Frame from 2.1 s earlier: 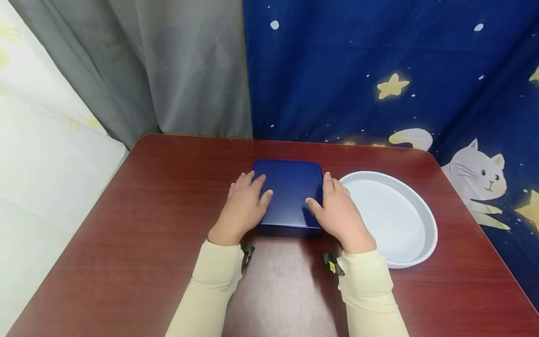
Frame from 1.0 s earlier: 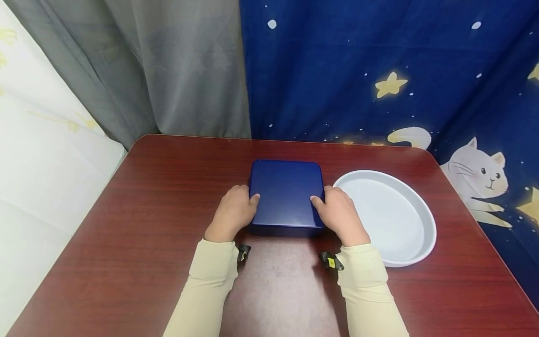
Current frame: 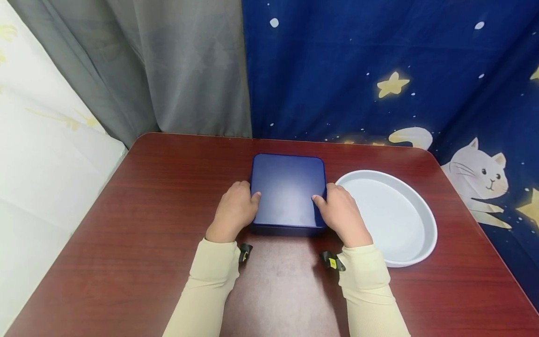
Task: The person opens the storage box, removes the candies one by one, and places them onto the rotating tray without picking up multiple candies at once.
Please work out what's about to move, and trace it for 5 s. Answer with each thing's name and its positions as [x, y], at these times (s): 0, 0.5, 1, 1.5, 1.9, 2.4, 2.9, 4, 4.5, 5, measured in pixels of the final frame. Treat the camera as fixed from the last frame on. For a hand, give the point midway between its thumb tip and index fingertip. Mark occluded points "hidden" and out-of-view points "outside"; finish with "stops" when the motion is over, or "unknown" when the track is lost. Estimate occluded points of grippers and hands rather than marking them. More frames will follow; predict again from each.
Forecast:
dark blue square lid: [288, 190] [290, 187] [292, 171] [295, 163] [291, 173] [285, 178] [283, 183] [232, 188] [188, 193] [187, 195]
left hand: [248, 190] [247, 186] [244, 172] [239, 163] [231, 161] [232, 166] [234, 170] [188, 172] [147, 176] [148, 182]
right hand: [317, 192] [320, 189] [328, 175] [335, 168] [332, 170] [330, 167] [321, 175] [264, 185] [220, 192] [208, 201]

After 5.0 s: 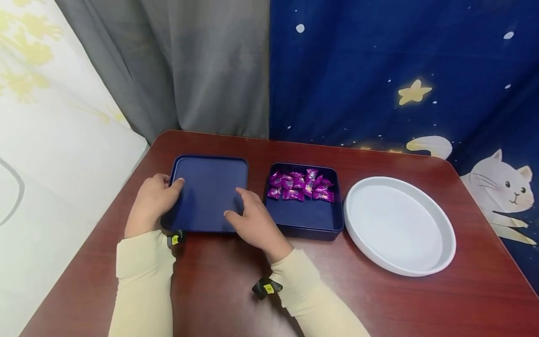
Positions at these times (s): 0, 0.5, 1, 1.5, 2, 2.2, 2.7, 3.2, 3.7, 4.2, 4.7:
dark blue square lid: [207, 193] [215, 201] stops
dark blue square storage box: [303, 201] [303, 201] [303, 201] [303, 201] [303, 201] [303, 201] [301, 200] [302, 215] [301, 218] stops
left hand: [168, 179] [185, 186] [186, 188] [227, 173] [268, 172] [273, 170] [268, 173] [271, 182] stops
right hand: [226, 200] [224, 209] [224, 213] [242, 204] [289, 183] [299, 175] [311, 176] [304, 188] [293, 198] stops

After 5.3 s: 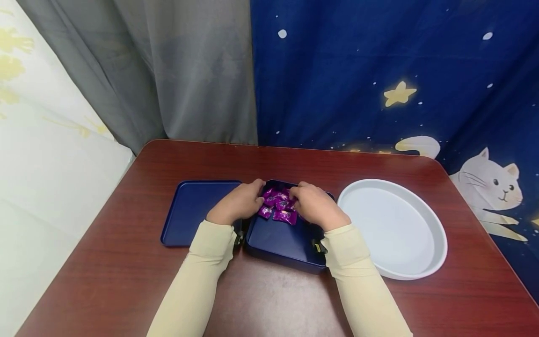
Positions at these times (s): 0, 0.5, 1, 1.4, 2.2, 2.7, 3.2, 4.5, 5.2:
purple wrapped candy: hidden hidden hidden [300, 195] [322, 184] [350, 185] [363, 201] [361, 203] hidden
right hand: [289, 202] [293, 205] [291, 200] [294, 197] [318, 186] [347, 186] [364, 203] [358, 195] [344, 189]

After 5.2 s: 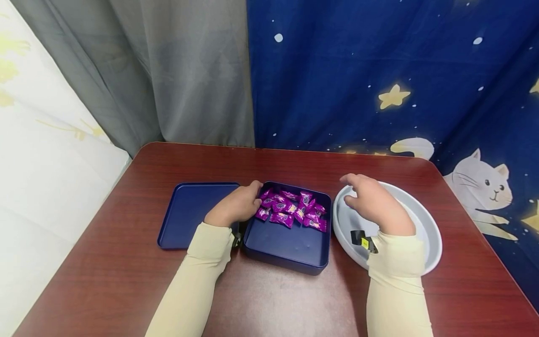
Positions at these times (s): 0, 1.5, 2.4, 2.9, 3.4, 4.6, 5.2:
purple wrapped candy: [299, 215] [299, 215] hidden hidden [297, 216] [296, 214] [296, 203]
right hand: [340, 190] [301, 207] [291, 209] [292, 213] [292, 213] [290, 206] [288, 199]

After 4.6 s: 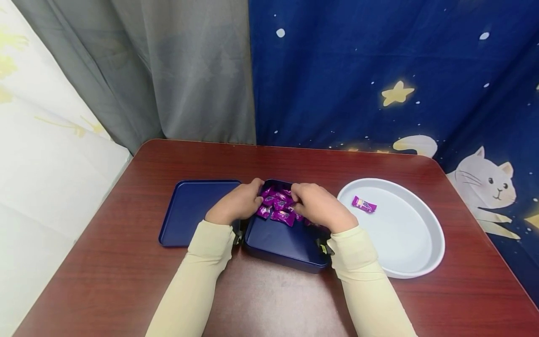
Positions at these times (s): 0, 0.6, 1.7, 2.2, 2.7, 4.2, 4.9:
purple wrapped candy: [297, 213] [298, 201] [312, 192] [328, 190] [337, 190] [362, 217] [362, 218]
right hand: [292, 205] [289, 197] [308, 190] [326, 188] [335, 188] [360, 205] [341, 197]

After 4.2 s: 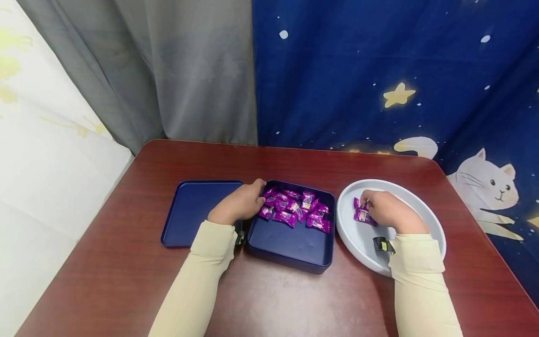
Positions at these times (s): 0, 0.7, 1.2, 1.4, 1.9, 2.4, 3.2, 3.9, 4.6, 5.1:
right hand: [362, 206] [344, 198] [300, 200] [287, 204] [278, 213] [276, 219] [281, 227] [282, 226] [283, 222] [289, 217]

